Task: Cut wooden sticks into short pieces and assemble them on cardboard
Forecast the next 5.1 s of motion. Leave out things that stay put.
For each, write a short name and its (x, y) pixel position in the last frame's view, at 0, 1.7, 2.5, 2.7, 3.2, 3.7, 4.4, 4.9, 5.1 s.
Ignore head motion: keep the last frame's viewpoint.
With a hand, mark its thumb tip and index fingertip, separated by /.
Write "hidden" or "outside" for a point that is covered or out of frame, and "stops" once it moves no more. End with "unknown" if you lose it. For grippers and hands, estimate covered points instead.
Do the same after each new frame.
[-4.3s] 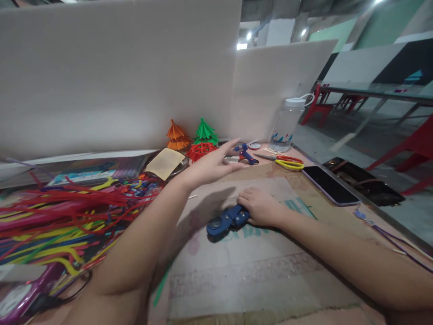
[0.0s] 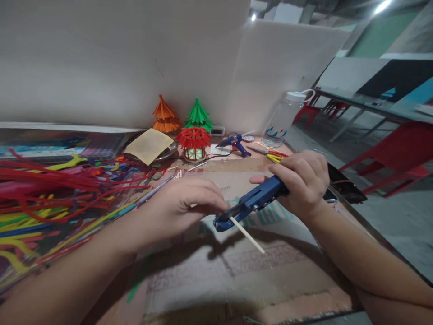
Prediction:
blue cutting pliers: (252, 201) (229, 195) (228, 196) (228, 196) (226, 190) (213, 221) (212, 222) (211, 223) (213, 218)
long wooden stick: (246, 234) (223, 172) (223, 172) (223, 172) (207, 167) (198, 164) (198, 164) (202, 159) (208, 155)
left hand: (219, 207)/(228, 221) (220, 210)/(232, 180) (221, 210)/(229, 179) (220, 210)/(230, 180) (212, 196)/(220, 168) (183, 171)/(185, 160) (199, 162)/(196, 160) (197, 165)/(194, 159) (198, 157)/(204, 154)
right hand: (258, 174)/(266, 172) (232, 206)/(234, 201) (231, 207)/(241, 205) (230, 207)/(240, 206) (227, 201)/(238, 201) (229, 214)/(228, 208) (228, 214)/(226, 208) (226, 215)/(225, 207) (228, 212)/(224, 204)

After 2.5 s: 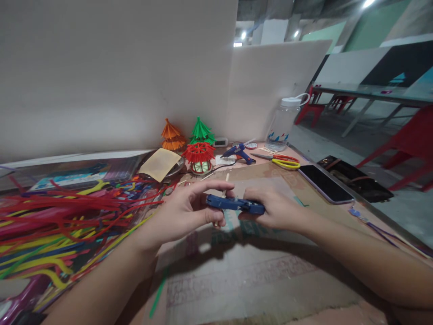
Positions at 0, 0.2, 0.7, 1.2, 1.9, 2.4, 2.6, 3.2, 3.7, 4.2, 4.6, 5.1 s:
blue cutting pliers: (235, 205) (236, 205) (233, 199) (224, 231) (223, 233) (223, 233) (224, 229) (250, 184) (248, 192) (251, 196) (253, 199) (259, 206)
long wooden stick: (227, 183) (226, 183) (213, 179) (205, 177) (205, 177) (208, 171) (213, 167) (227, 175) (234, 193) (247, 205) (253, 217) (257, 235)
left hand: (227, 219)/(232, 190) (227, 219)/(233, 191) (218, 206)/(224, 179) (191, 185)/(193, 174) (205, 174)/(203, 173) (205, 177)/(201, 172) (204, 170)/(209, 166) (210, 180)/(215, 190) (216, 190)/(217, 204) (227, 203)/(230, 211) (224, 204)/(228, 217) (223, 211)/(237, 224)
right hand: (239, 216)/(249, 213) (238, 216)/(248, 214) (236, 211)/(246, 210) (240, 223)/(238, 218) (238, 224)/(236, 217) (237, 225)/(235, 217) (238, 221)/(234, 213) (259, 185)/(251, 168) (263, 189)/(252, 170) (263, 187)/(258, 175) (262, 185)/(260, 174) (269, 180)/(266, 176)

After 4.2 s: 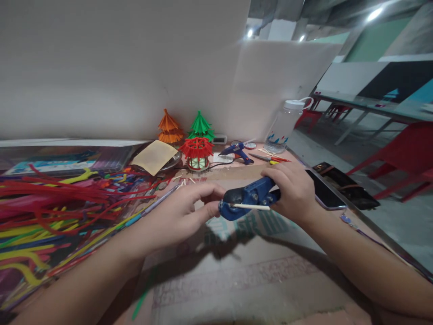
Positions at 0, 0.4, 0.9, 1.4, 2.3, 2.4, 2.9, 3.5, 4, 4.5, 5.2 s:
blue cutting pliers: (249, 197) (251, 200) (257, 208) (258, 210) (260, 212) (260, 212) (258, 211) (260, 223) (262, 223) (243, 197) (229, 201)
long wooden stick: (246, 207) (252, 219) (256, 239) (256, 244) (258, 248) (259, 249) (257, 241) (264, 262) (263, 260) (248, 186) (223, 178)
left hand: (225, 203)/(227, 211) (222, 204)/(225, 218) (221, 211)/(235, 226) (222, 214)/(236, 225) (226, 218)/(237, 230) (227, 218)/(237, 231) (224, 220)/(241, 217) (236, 295)/(259, 222) (234, 259)/(238, 242) (217, 207)/(238, 183) (218, 213)/(232, 187)
right hand: (262, 188)/(258, 175) (261, 186)/(260, 174) (269, 182)/(267, 178) (266, 182)/(272, 179) (262, 186)/(271, 182) (261, 189)/(271, 183) (269, 182)/(267, 183) (261, 192)/(267, 187) (258, 194)/(271, 190) (245, 201)/(248, 194) (233, 223)/(236, 212)

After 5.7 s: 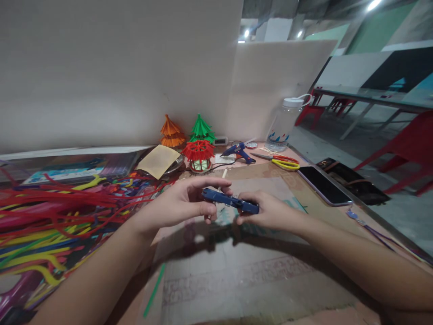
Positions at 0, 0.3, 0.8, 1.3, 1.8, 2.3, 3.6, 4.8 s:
blue cutting pliers: (231, 201) (231, 202) (231, 204) (231, 203) (233, 201) (235, 197) (256, 172) (246, 181)
long wooden stick: (223, 179) (225, 179) (226, 181) (226, 181) hidden hidden (220, 188) (228, 198)
left hand: (220, 212)/(232, 186) (219, 212)/(233, 188) (222, 217)/(233, 192) (223, 214)/(232, 190) (210, 194)/(216, 175) (192, 178)/(193, 179) (216, 189)/(216, 194) (223, 197)/(223, 203)
right hand: (233, 222)/(239, 213) (232, 219)/(239, 214) (233, 218)/(239, 216) (231, 217)/(241, 217) (231, 213)/(238, 207) (234, 206)/(240, 206) (239, 182)/(244, 187) (235, 194)/(233, 193)

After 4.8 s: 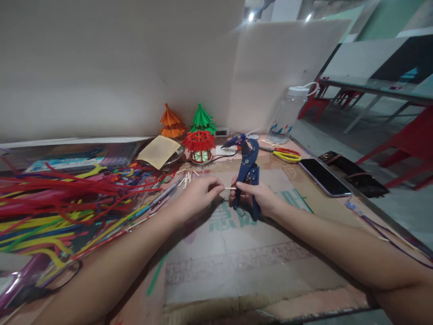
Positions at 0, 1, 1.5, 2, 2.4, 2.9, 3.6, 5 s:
blue cutting pliers: (247, 172) (243, 172) (247, 171) (265, 165) (268, 165) (271, 144) (270, 146) (275, 148)
long wooden stick: (229, 188) (230, 190) (227, 183) (245, 201) (243, 196) (215, 173) (219, 175) hidden
left hand: (223, 187)/(224, 193) (227, 188)/(223, 194) (221, 182)/(218, 189) (245, 200)/(240, 212) (244, 197)/(243, 207) (215, 173)/(214, 184) (214, 174)/(214, 186) (220, 181)/(221, 189)
right hand: (235, 184)/(233, 183) (234, 187)/(233, 184) (241, 174)/(238, 180) (253, 163)/(251, 176) (251, 165)/(246, 177) (257, 153)/(262, 151) (271, 149)/(276, 148) unknown

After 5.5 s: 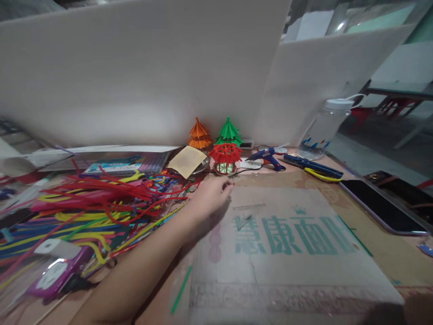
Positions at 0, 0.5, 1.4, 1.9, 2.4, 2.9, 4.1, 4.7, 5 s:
tan sandpaper sheet: (187, 161) (187, 161) (187, 161) (187, 161) (189, 165) (205, 161) (268, 241) (272, 242) (269, 232)
short wooden stick piece: hidden hidden (213, 186) (241, 204) (252, 222) (268, 188) (260, 221) (259, 216) (271, 205)
left hand: (230, 187)/(232, 189) (208, 179)/(207, 174) (216, 184)/(216, 186) (240, 199)/(237, 205) (193, 185)/(197, 172) (195, 169)/(205, 160) (260, 225)/(257, 229) (257, 224)/(258, 225) (257, 235)/(256, 223)

